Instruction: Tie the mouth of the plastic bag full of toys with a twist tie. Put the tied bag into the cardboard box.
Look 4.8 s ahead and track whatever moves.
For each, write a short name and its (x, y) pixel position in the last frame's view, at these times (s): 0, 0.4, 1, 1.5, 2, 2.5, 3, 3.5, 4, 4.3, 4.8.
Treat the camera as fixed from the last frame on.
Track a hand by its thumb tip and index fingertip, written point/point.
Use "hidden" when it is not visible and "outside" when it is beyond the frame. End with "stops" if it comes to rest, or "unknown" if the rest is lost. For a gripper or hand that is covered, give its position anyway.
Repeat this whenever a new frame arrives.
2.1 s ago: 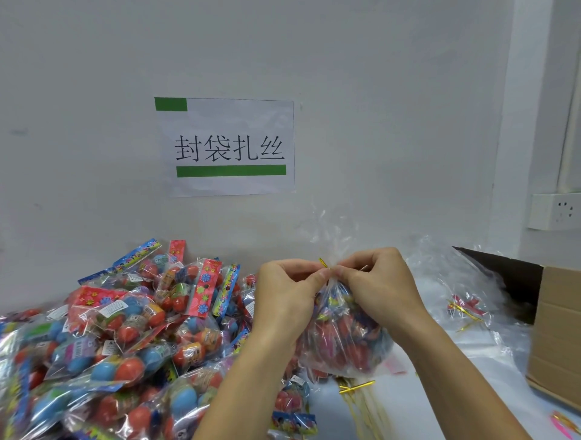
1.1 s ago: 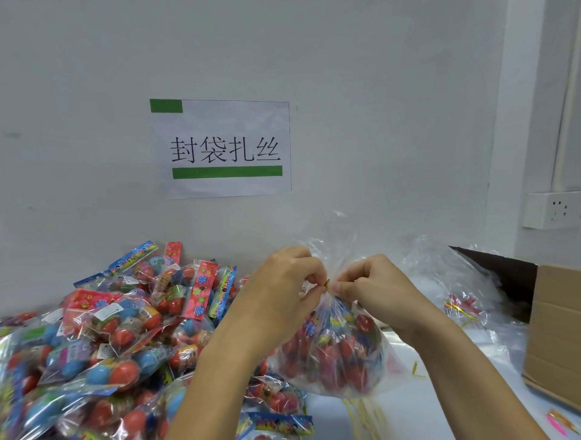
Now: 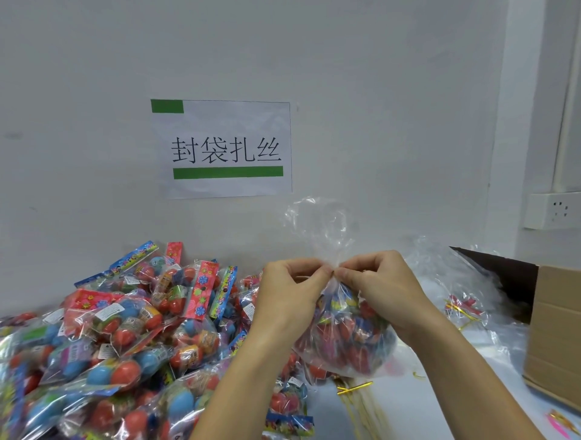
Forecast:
clear plastic bag full of toys: (345, 331) (343, 333) (344, 332) (345, 329) (348, 326) (349, 325) (350, 318) (340, 280) (310, 274) (331, 305) (376, 287)
gold twist tie: (333, 269) (329, 269) (329, 268) (335, 265) (339, 267) (342, 268) (352, 264) (372, 236) (345, 239) hidden hidden
left hand: (332, 264)/(337, 268) (336, 269)/(333, 266) (328, 270)/(331, 266) (330, 269)/(340, 259) (336, 269)/(341, 268) (346, 271)/(322, 270) (336, 310)/(321, 273) (335, 280)/(314, 250) (283, 247)/(288, 249) (327, 270)/(306, 252) (325, 255)/(305, 242)
right hand: (334, 270)/(333, 280) (326, 270)/(325, 284) (332, 266)/(323, 283) (335, 268)/(334, 288) (338, 263)/(330, 272) (341, 266)/(341, 280) (352, 259)/(353, 271) (371, 238)/(367, 243) (417, 240)/(418, 218) (366, 299)/(356, 246) (403, 268)/(418, 277)

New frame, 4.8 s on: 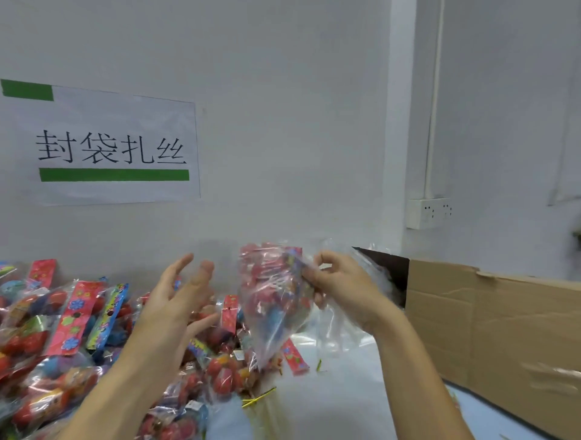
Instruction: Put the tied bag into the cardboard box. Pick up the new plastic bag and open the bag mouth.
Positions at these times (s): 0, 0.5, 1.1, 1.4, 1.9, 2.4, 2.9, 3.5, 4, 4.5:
clear plastic bag full of toys: (274, 292) (465, 236) hidden hidden hidden hidden hidden hidden hidden hidden
empty clear plastic bag: hidden hidden (350, 400) (350, 400) (318, 340) (233, 285) (239, 284) (248, 289) (232, 296) (222, 296)
left hand: (213, 266)/(201, 251) (202, 267)/(199, 253) (328, 417)/(332, 378) (322, 430)/(324, 404) (270, 342)/(274, 352) (196, 300)/(219, 304) (206, 300)/(219, 305) (153, 294)/(201, 300) (152, 297)/(158, 294) (134, 296)/(135, 294)
right hand: (300, 271)/(311, 279) (454, 242)/(463, 245) (325, 287)/(312, 282) (297, 304)/(288, 309) (321, 252)/(307, 252) (295, 300)/(294, 303) (288, 276)/(304, 242) (312, 270)/(338, 222) (314, 279)/(334, 231) (322, 277)/(327, 238)

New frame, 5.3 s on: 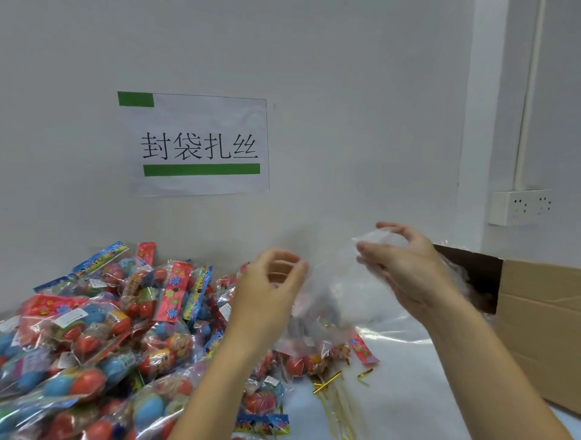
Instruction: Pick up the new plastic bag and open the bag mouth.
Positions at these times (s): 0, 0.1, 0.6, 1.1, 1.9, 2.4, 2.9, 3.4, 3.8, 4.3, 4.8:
empty clear plastic bag: (336, 295) (338, 290) (328, 312) (314, 298) (319, 324) (317, 315) (312, 347) (309, 349) (310, 308) (306, 304) (299, 312)
left hand: (303, 261)/(302, 261) (324, 266)/(321, 266) (312, 280)/(325, 282) (254, 277)/(257, 278) (311, 304)/(330, 311) (300, 289)/(306, 281) (266, 328)/(261, 333) (271, 345)/(281, 353) (279, 304)/(275, 312) (257, 291)/(268, 278) (247, 320)/(255, 301)
right hand: (355, 245)/(372, 224) (329, 250)/(351, 227) (302, 265)/(326, 234) (357, 265)/(365, 242) (313, 282)/(291, 258) (346, 281)/(347, 294) (351, 308)/(348, 309) (363, 348)/(354, 352) (338, 286)/(336, 283) (356, 286)/(349, 290) (343, 303)/(331, 285)

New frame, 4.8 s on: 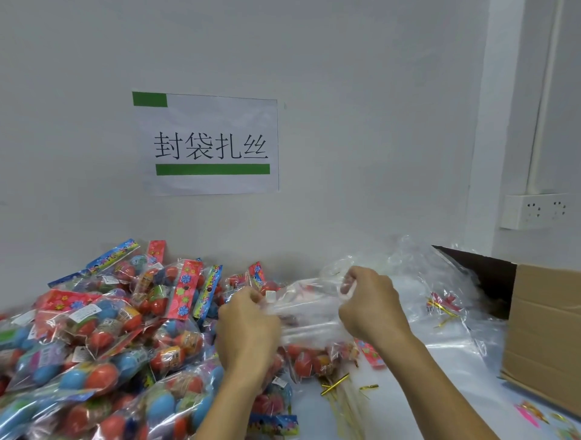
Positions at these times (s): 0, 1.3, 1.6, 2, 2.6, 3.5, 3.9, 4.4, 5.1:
empty clear plastic bag: (309, 313) (322, 325) (315, 310) (316, 319) (316, 309) (355, 313) (328, 295) (334, 291) (316, 291)
left hand: (256, 319)/(265, 300) (292, 316)/(292, 296) (283, 305)/(284, 277) (270, 299)/(279, 288) (283, 319)/(279, 305) (306, 274)/(313, 274) (279, 280)/(284, 281) (277, 262)/(296, 279) (257, 252)/(270, 260)
right hand: (353, 305)/(341, 287) (362, 301)/(344, 286) (339, 293)/(336, 263) (355, 296)/(347, 287) (357, 304)/(345, 286) (357, 302)/(339, 290) (352, 280)/(345, 284) (348, 263)/(345, 288) (349, 273)/(353, 286)

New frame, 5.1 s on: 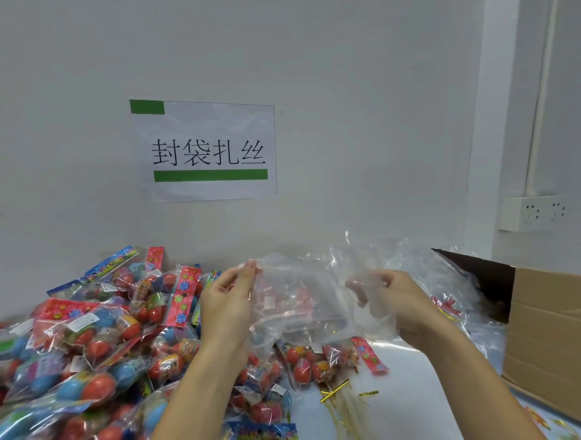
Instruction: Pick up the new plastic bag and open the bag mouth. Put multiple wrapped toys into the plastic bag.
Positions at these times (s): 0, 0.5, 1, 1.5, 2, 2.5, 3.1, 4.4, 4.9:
empty clear plastic bag: (313, 298) (322, 301) (322, 298) (323, 310) (337, 283) (312, 295) (320, 297) (265, 311) (288, 328)
toy egg packet with red header: (350, 354) (350, 354) (350, 354) (350, 354) (350, 354) (350, 354) (350, 354) (343, 351) (351, 334)
left hand: (254, 259)/(267, 267) (252, 252)/(267, 267) (233, 258)/(249, 262) (259, 275)/(248, 270) (261, 274)/(267, 302) (280, 282)/(294, 301) (332, 286)/(300, 255) (227, 277)/(232, 276) (259, 311)/(276, 280)
right hand: (346, 279)/(351, 292) (339, 288)/(342, 268) (363, 252)/(365, 263) (366, 263)/(358, 259) (400, 243)/(396, 249) (345, 264)/(338, 260) (349, 271)/(347, 270) (353, 364)/(373, 363) (374, 324)/(363, 315)

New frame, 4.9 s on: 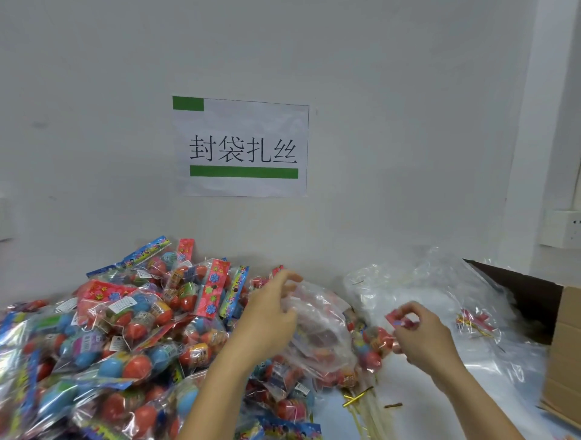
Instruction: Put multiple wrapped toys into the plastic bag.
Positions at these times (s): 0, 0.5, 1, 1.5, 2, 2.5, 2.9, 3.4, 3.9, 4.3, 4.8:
empty clear plastic bag: (316, 328) (309, 306) (331, 306) (336, 308) (326, 298) (274, 272) (274, 268) (277, 269) (287, 276) (286, 297) (290, 299)
toy egg packet with red header: (377, 340) (359, 302) (384, 331) (386, 333) (372, 324) (382, 320) (340, 317) stops
toy egg packet with blue header: (331, 370) (331, 370) (331, 370) (331, 370) (331, 370) (331, 370) (331, 370) (323, 363) (331, 349) (406, 322) (356, 238)
left hand: (288, 309)/(306, 279) (282, 277)/(272, 294) (273, 291)/(279, 290) (290, 318)/(292, 314) (313, 300)/(312, 279) (249, 243)/(259, 258) (253, 248)/(264, 251) (257, 250)/(261, 244) (267, 259)/(266, 250) (281, 298)/(252, 265) (358, 249)/(326, 251)
right hand: (402, 332)/(391, 322) (310, 303)/(353, 331) (395, 303)/(398, 320) (402, 312)/(399, 322) (366, 307)/(385, 323) (385, 314)/(376, 325) (316, 349)/(323, 344) (306, 367)/(320, 351) (351, 351)/(342, 348) (429, 310)/(419, 306) (380, 249)/(385, 244)

